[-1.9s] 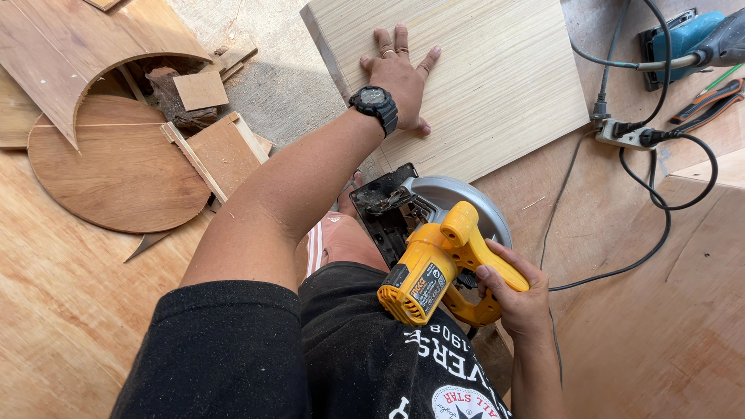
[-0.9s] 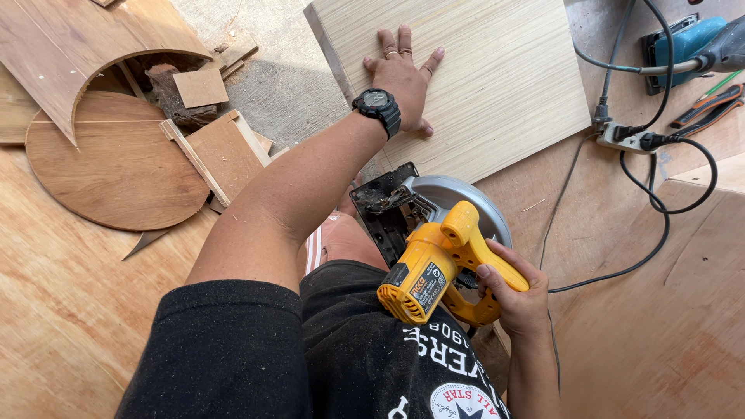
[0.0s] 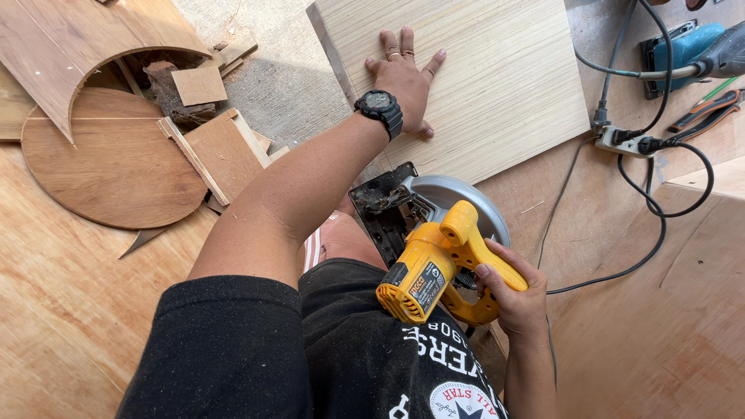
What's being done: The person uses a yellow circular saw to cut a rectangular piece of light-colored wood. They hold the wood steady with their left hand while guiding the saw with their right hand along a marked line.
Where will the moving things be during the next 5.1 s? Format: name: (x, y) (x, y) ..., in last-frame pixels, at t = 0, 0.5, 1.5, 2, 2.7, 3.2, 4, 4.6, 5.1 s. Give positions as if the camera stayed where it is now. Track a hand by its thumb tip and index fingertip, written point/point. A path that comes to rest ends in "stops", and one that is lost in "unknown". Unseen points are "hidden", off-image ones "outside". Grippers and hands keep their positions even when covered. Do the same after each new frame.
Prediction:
left hand: (432, 141)/(442, 53) (432, 140)/(442, 53) (432, 140)/(443, 53) (432, 141)/(442, 54) (400, 72)/(378, 5) (392, 92)/outside (393, 90)/outside (395, 90)/outside (395, 92)/outside

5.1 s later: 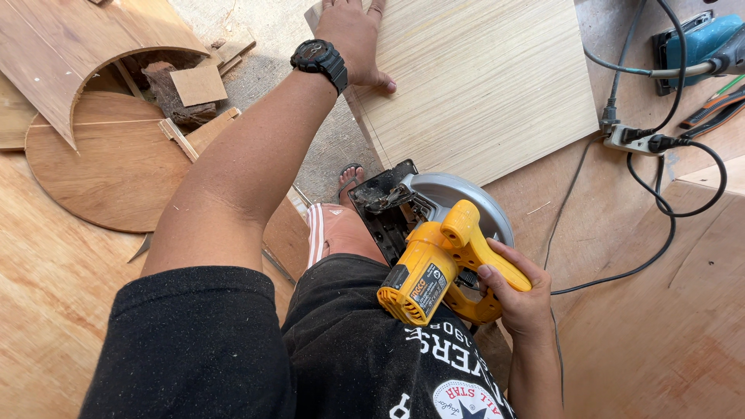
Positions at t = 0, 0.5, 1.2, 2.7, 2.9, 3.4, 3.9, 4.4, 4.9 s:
yellow circular saw: (436, 244) (436, 242) (436, 240) (433, 237) (433, 236) (433, 234) stops
right hand: (482, 270)/(487, 243) (482, 268)/(487, 241) (482, 265)/(487, 237) (480, 261)/(485, 234) (479, 261)/(485, 234) (480, 259)/(486, 233) stops

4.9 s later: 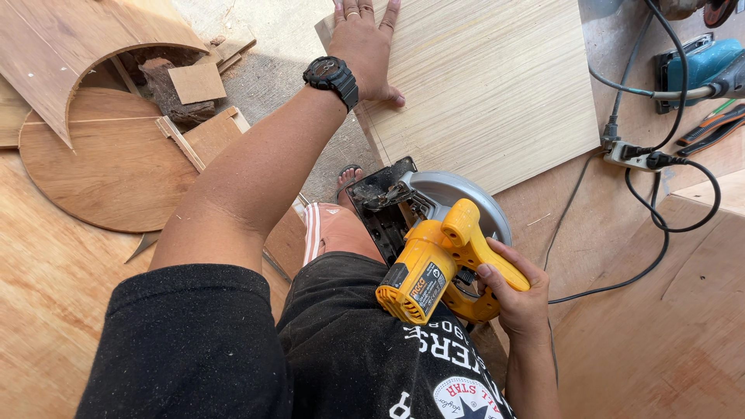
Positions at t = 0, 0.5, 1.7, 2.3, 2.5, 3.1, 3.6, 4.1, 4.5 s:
right hand: (481, 268)/(487, 242) (481, 267)/(486, 241) (479, 264)/(486, 238) (479, 263)/(485, 237) (479, 262)/(485, 236) (477, 259)/(484, 233) stops

